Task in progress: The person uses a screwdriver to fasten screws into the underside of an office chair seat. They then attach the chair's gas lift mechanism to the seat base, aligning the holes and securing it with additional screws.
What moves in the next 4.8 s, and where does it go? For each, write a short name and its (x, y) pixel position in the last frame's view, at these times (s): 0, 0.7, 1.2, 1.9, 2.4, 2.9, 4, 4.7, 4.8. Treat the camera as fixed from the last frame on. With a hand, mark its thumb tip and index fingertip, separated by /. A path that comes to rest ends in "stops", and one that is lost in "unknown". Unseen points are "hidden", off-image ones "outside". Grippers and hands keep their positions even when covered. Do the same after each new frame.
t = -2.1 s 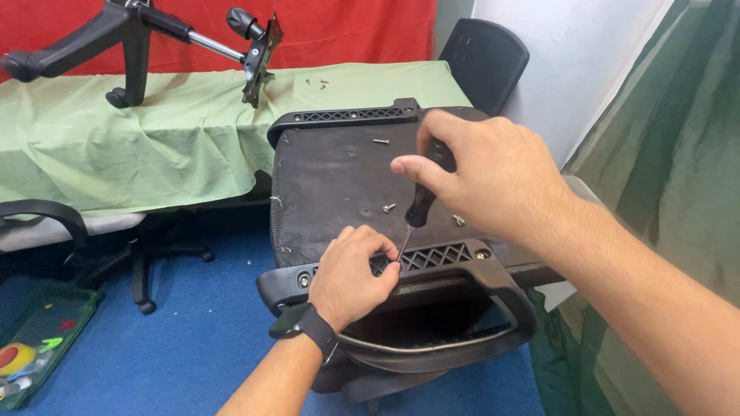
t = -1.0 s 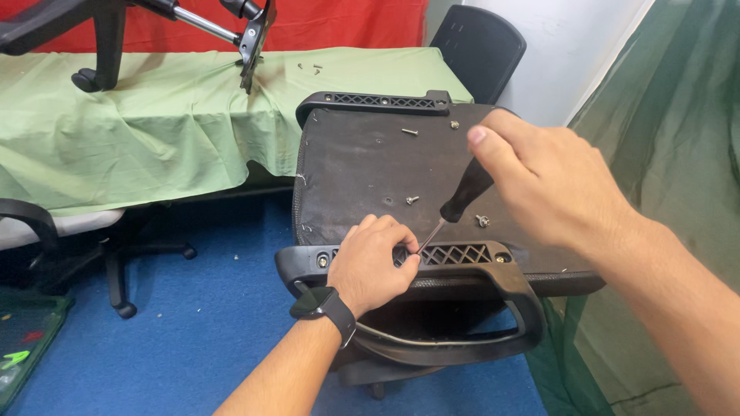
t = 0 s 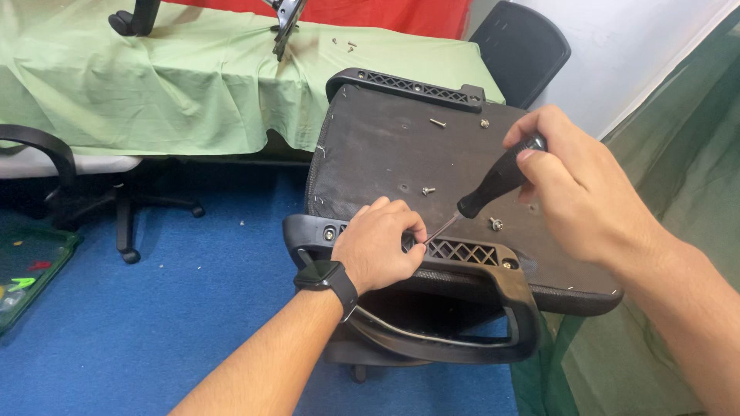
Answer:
black-handled screwdriver: (480, 199) (482, 197) (475, 196) (475, 148) hidden hidden (507, 168) (485, 186) (480, 188)
brass-tinted screw with washer: hidden (424, 248) (433, 246) (442, 238) (440, 239) hidden (448, 251) (438, 246) (434, 247)
left hand: (420, 247)/(417, 243) (404, 241)/(422, 237) (413, 246)/(424, 241) (412, 234)/(416, 230) (403, 231)/(407, 220) (408, 230)/(400, 216) (404, 245)/(403, 243) (408, 248)/(408, 240) (409, 249)/(411, 241)
right hand: (520, 149)/(510, 136) (510, 143)/(511, 126) (498, 141)/(501, 127) (462, 135)/(475, 144) (488, 148)/(496, 136) (483, 155)/(502, 142) (494, 161)/(509, 174) (500, 137)/(499, 116) (490, 144)/(497, 116)

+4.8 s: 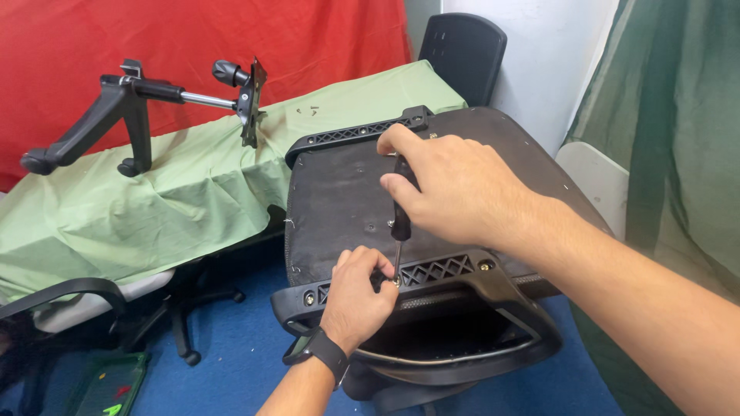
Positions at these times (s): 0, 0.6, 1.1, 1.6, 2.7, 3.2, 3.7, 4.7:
black-handled screwdriver: (401, 220) (396, 230) (390, 231) (396, 231) (391, 235) (396, 234) (389, 235) (397, 234)
brass-tinted screw with washer: (397, 281) (391, 285) stops
left hand: (388, 284)/(387, 276) (388, 288)/(387, 266) (396, 301)/(391, 265) (399, 302)/(392, 263) (419, 298)/(397, 263) (423, 302)/(399, 267) stops
right hand: (388, 181)/(392, 150) (383, 200)/(400, 179) (381, 198)/(380, 178) (368, 198)/(424, 184) (383, 202)/(390, 185) (369, 204)/(424, 187) (372, 205)/(396, 194) (375, 202)/(428, 188)

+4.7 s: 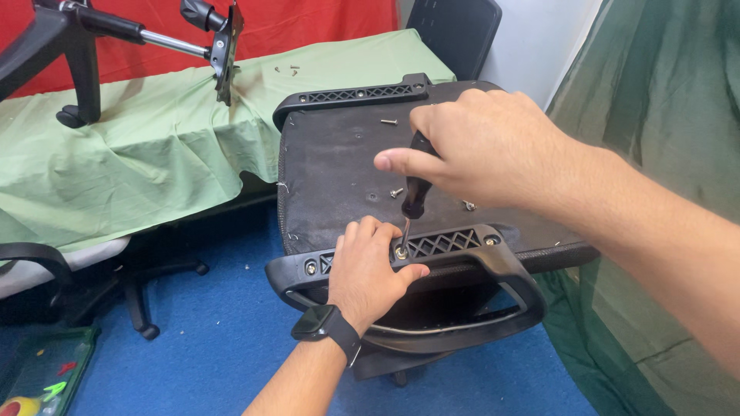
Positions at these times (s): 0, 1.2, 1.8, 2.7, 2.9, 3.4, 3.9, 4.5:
black-handled screwdriver: (414, 199) (406, 202) (416, 200) (418, 196) (410, 195) (403, 199) (387, 196) (384, 203)
brass-tinted screw with washer: (401, 252) (398, 254) (398, 252) (391, 246) (384, 246) (372, 245) (365, 239) (360, 241)
left hand: (426, 272)/(399, 237) (425, 272)/(398, 239) (426, 270)/(399, 236) (421, 265)/(395, 231) (416, 267)/(393, 231) (408, 271)/(391, 233) (402, 273)/(386, 234) (389, 275)/(376, 235)
right hand: (397, 162)/(449, 154) (397, 178)/(400, 158) (400, 170)/(445, 155) (406, 164)/(441, 147) (420, 159)/(433, 143) (397, 172)/(422, 157) (375, 174)/(387, 149) (383, 186)/(417, 175)

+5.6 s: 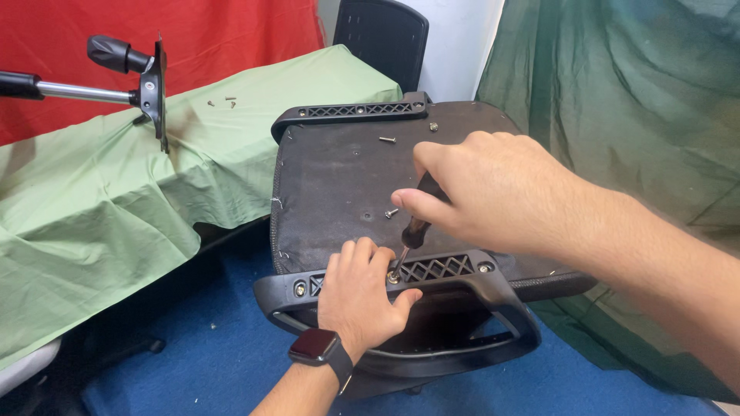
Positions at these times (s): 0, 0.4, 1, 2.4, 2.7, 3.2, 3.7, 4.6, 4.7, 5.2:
black-handled screwdriver: (414, 230) (409, 230) (413, 223) (407, 227) (410, 229) (405, 228) (411, 224) (486, 182) (500, 171) (521, 175)
left hand: (417, 296)/(392, 258) (416, 294)/(392, 256) (413, 292)/(391, 255) (415, 294)/(394, 254) (415, 295)/(393, 256) (415, 294)/(392, 254) (417, 291)/(393, 253) (422, 281)/(392, 239) (421, 282)/(393, 244) (433, 281)/(405, 251)
right hand: (396, 201)/(435, 184) (408, 211)/(420, 195) (410, 195)/(428, 168) (399, 205)/(414, 185) (393, 204)/(441, 190) (408, 204)/(418, 189) (406, 189)/(432, 172) (531, 138)/(530, 160) (546, 156)/(534, 173) (527, 206)/(507, 194)

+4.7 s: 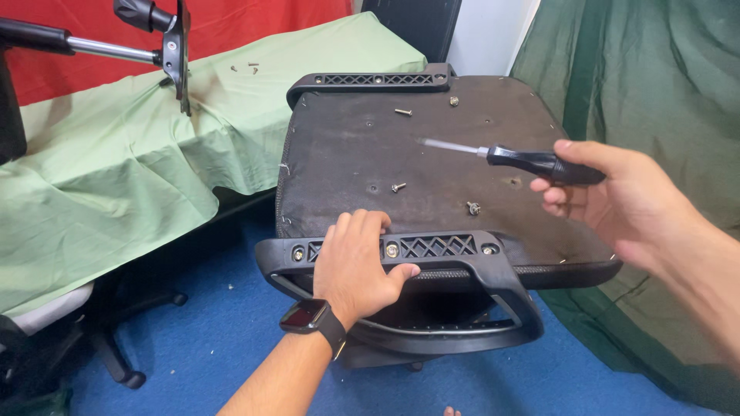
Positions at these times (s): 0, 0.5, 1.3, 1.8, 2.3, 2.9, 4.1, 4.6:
black-handled screwdriver: (509, 157) (534, 163) (527, 159) (486, 151) (389, 145) (261, 115) (201, 93) (197, 104)
chair gas lift with mounting plate and legs: (50, 39) (50, 39) (50, 39) (50, 39) (50, 39) (50, 39) (48, 66) (17, 15)
black office chair seat with armrests: (425, 171) (424, 169) (420, 165) (446, 204) stops
left hand: (414, 269)/(388, 228) (426, 269)/(400, 235) (488, 266)/(441, 241) (470, 246)/(462, 245) (333, 193)/(331, 203) (212, 147)/(221, 155) (105, 83)/(101, 84) (79, 39)/(68, 37)
right hand: (562, 144)/(547, 161) (536, 197)/(516, 183) (509, 193)/(509, 196) (471, 184)/(471, 191) (370, 169)/(379, 182) (243, 131)/(261, 154) (175, 85)/(189, 104) (175, 75)/(188, 95)

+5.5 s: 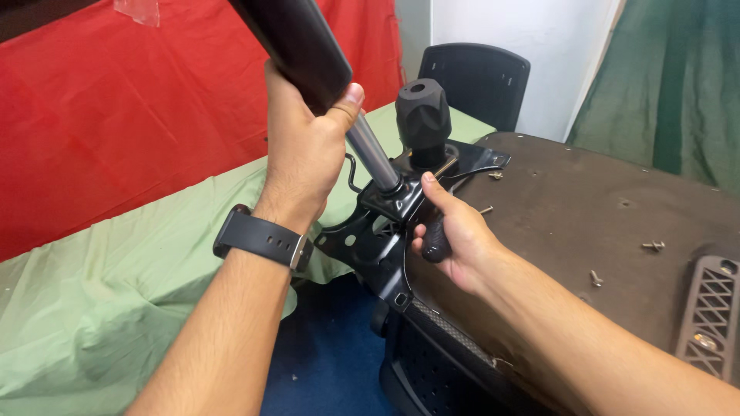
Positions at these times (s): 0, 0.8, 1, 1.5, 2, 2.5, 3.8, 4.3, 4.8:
black-handled screwdriver: (437, 237) (627, 240) (620, 243) (603, 191) (525, 179) (558, 162) (663, 155) (651, 155) (616, 172)
chair gas lift with mounting plate and legs: (310, 52) (560, 99) (584, 112) (599, 141) (603, 137) (594, 131) (597, 84) (595, 83) (601, 83)
black office chair seat with armrests: (572, 254) (572, 254) (572, 254) (572, 254) (572, 254) (572, 254) (492, 268) (500, 264) (493, 257)
long silver screw: (486, 210) (486, 210) (486, 210) (486, 210) (486, 210) (546, 176) hidden hidden hidden
left hand: (356, 83)/(325, 63) (574, 164)/(535, 132) (595, 175)/(562, 140) (609, 192)/(583, 158) (629, 186)/(598, 149) (633, 177)/(605, 135) (644, 127)/(615, 89) (639, 141)/(607, 101) (614, 287)/(534, 274)
right hand: (428, 176)/(423, 203) (607, 267)/(635, 275) (618, 268)/(624, 271) (600, 207)/(602, 215) (535, 199)/(526, 194) (559, 177)/(564, 183) (668, 169)/(669, 169) (656, 167)/(661, 162) (621, 184)/(628, 183)

